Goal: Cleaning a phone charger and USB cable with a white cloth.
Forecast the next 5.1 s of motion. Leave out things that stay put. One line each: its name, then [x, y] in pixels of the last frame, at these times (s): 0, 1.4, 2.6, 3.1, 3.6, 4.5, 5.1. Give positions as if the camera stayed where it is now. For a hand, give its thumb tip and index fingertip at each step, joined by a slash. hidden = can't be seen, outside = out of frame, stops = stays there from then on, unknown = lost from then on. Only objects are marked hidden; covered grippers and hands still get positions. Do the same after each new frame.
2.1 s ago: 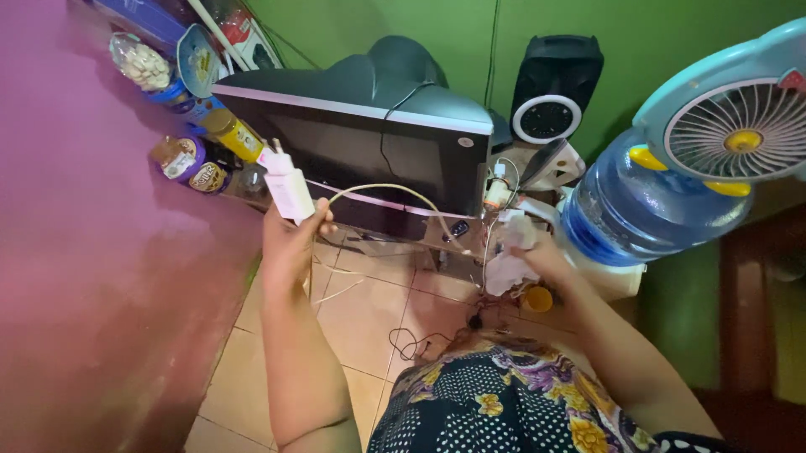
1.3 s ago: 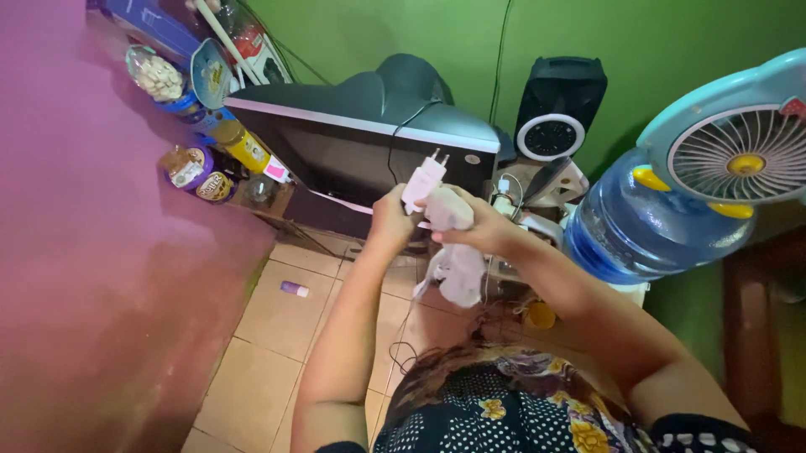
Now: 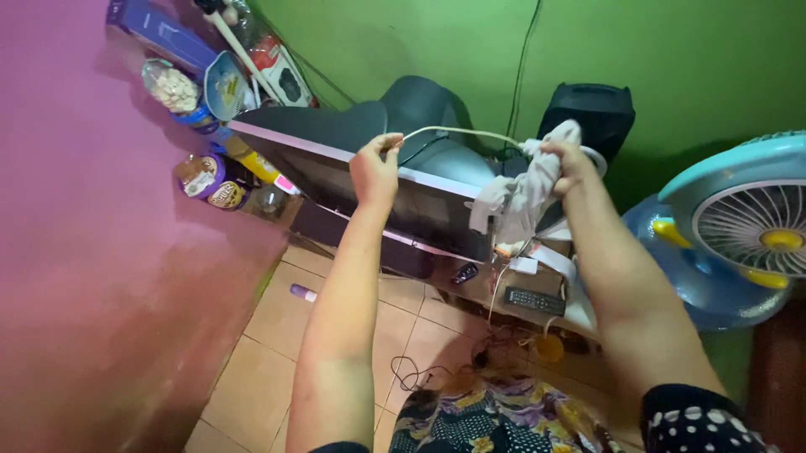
white cleaning cloth: [523, 191] [557, 294] [518, 287] [540, 216] [575, 275] [534, 286] [496, 308]
white charger with cream cable: [460, 131] [417, 151] [384, 171] stops
white charger with white cable: [519, 213] [519, 213] [519, 213] [519, 225] [525, 268] [455, 270] [459, 273]
left hand: [396, 147]/[399, 134] [420, 176]/[421, 160] [426, 289]/[426, 268] [433, 293]/[433, 275] [472, 267]/[492, 283] [460, 276]/[456, 258] [446, 279]/[462, 271]
right hand: [541, 145]/[537, 144] [541, 272]/[540, 259] [511, 259]/[515, 258] [537, 207]/[528, 195] [573, 300]/[544, 256] [519, 287]/[531, 247] [496, 284]/[497, 254]

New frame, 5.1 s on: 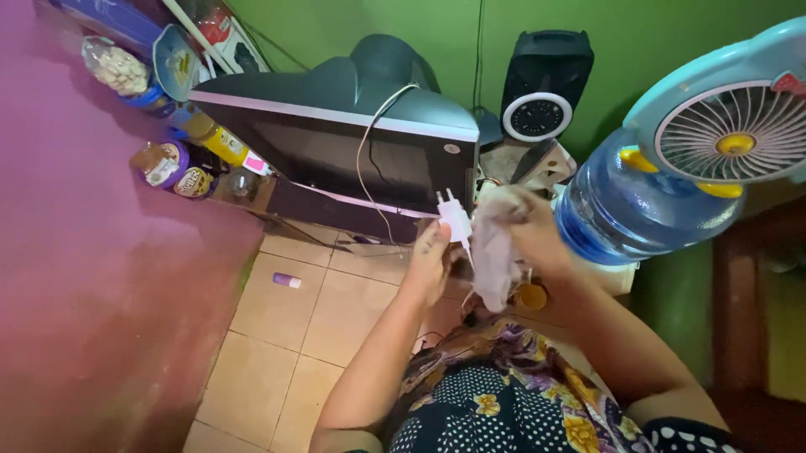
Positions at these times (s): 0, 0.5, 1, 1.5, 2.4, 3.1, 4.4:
white cleaning cloth: [495, 245] [501, 221] [503, 251] [505, 253] [478, 275] [467, 256] [463, 248]
white charger with white cable: [455, 219] [469, 233] [452, 220] [462, 229] [450, 245] [449, 232] [408, 196]
left hand: [444, 225]/[457, 217] [452, 229]/[472, 226] [457, 234]/[440, 205] [461, 243]/[452, 215] [430, 232]/[459, 233] [434, 221]/[457, 224] [411, 209]/[416, 194]
right hand: [493, 222]/[491, 194] [495, 216]/[507, 186] [497, 250]/[498, 219] [500, 229]/[517, 203] [491, 253]/[476, 232] [477, 258]/[465, 230] [482, 210]/[455, 208]

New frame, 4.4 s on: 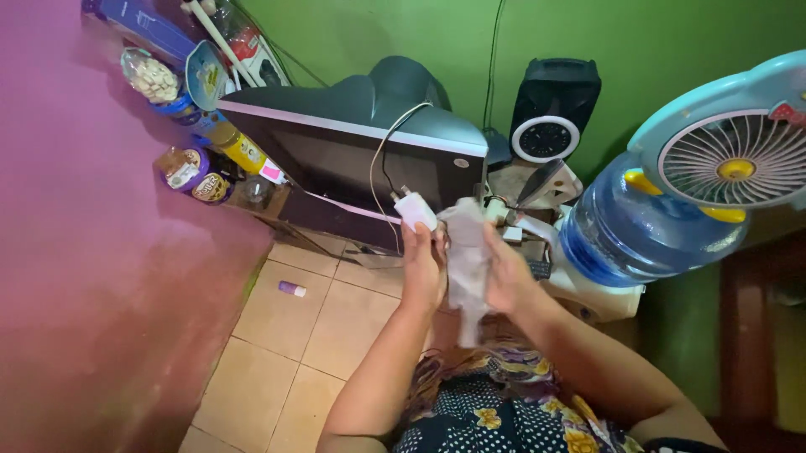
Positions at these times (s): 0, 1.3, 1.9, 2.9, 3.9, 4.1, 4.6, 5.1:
white cleaning cloth: [467, 264] [450, 263] [447, 260] [451, 254] [461, 261] stops
white charger with white cable: [416, 211] [406, 211] [362, 241] [418, 244] [417, 236] [422, 239] stops
left hand: [418, 224]/[423, 210] [394, 232]/[409, 230] [371, 224]/[390, 217] [390, 219]/[408, 215] [390, 223]/[403, 214] [414, 230]/[428, 222] stops
right hand: [487, 228]/[461, 225] [443, 278]/[443, 246] [450, 277]/[438, 246] [447, 257]/[448, 228] [463, 253]/[466, 230] [458, 253]/[461, 230] [459, 259]/[466, 236] [463, 257]/[470, 234]

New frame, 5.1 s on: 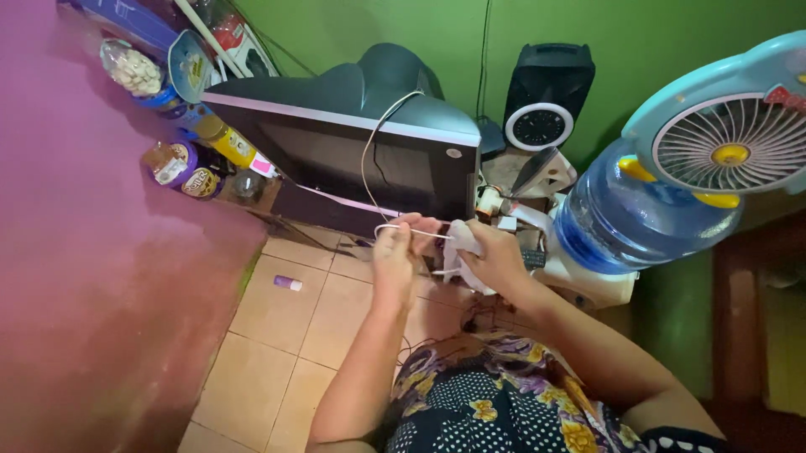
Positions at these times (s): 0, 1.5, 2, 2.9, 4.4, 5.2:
white cleaning cloth: [462, 254] [471, 281] [485, 258] [481, 119] [506, 140] [554, 261]
white charger with white cable: [419, 232] [408, 211] [338, 143] [336, 149] [371, 177] [351, 160]
left hand: [402, 225]/[418, 218] [378, 174]/[398, 207] [160, 122]/[202, 161] [238, 237]/[252, 234] [370, 263]/[370, 260] [381, 258]/[376, 246]
right hand: [459, 250]/[465, 226] [444, 261]/[433, 219] [485, 219]/[487, 212] [450, 94]/[451, 78] [498, 110]/[491, 83] [535, 239]/[534, 230]

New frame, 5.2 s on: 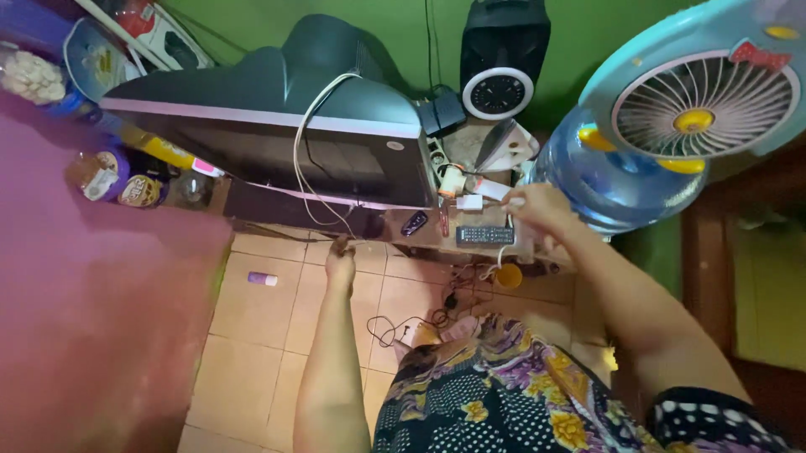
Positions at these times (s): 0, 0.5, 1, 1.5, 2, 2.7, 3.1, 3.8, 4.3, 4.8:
white cleaning cloth: [526, 233] [508, 203] [512, 191] [522, 224] [549, 239] [501, 273] [486, 305] [532, 388] [490, 387] [429, 370]
white charger with dark cable: [470, 201] [470, 201] [471, 189] [532, 166] [548, 191] [478, 259] [484, 315] outside [449, 437] [397, 441]
left hand: [351, 247]/[345, 235] [415, 264]/[415, 247] [421, 272]/[420, 254] [441, 245]/[442, 232] [437, 243]/[441, 230] [430, 266]/[437, 252] [447, 290]/[455, 274] [467, 331]/[469, 307] [458, 341]/[448, 305] [429, 357]/[411, 330]
right hand: [505, 212]/[504, 203] [483, 203]/[481, 199] [484, 199]/[481, 193] [527, 191]/[541, 170] [547, 213]/[553, 188] [499, 261]/[506, 233] [493, 282]/[499, 250] [518, 360]/[526, 314] [470, 379]/[460, 344] [410, 373]/[413, 335]

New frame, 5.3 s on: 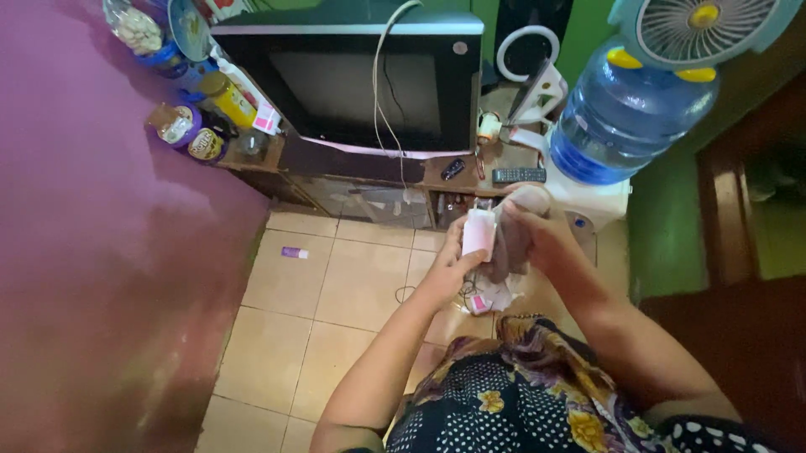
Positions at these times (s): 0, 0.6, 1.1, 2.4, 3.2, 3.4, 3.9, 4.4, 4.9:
white cleaning cloth: [513, 237] [519, 227] [524, 223] [512, 232] [492, 196] [497, 229] [492, 227] [508, 236] [511, 232]
white charger with dark cable: [479, 234] [484, 223] [484, 215] [470, 206] [466, 179] [457, 186] [461, 188] [448, 193] [400, 194]
left hand: [486, 255]/[478, 216] [507, 236]/[479, 205] [493, 221]/[490, 208] [454, 194]/[483, 202] [466, 183]/[472, 168] [451, 188]/[463, 173] [460, 191]/[469, 176] [445, 194]/[452, 186] [405, 193]/[396, 185]
right hand: [507, 206]/[511, 193] [535, 187]/[522, 187] [520, 207]/[521, 184] [529, 193]/[510, 182] [482, 215]/[497, 160] [478, 229]/[483, 189] [472, 223]/[474, 201] [487, 233]/[490, 212] [511, 215]/[503, 195]

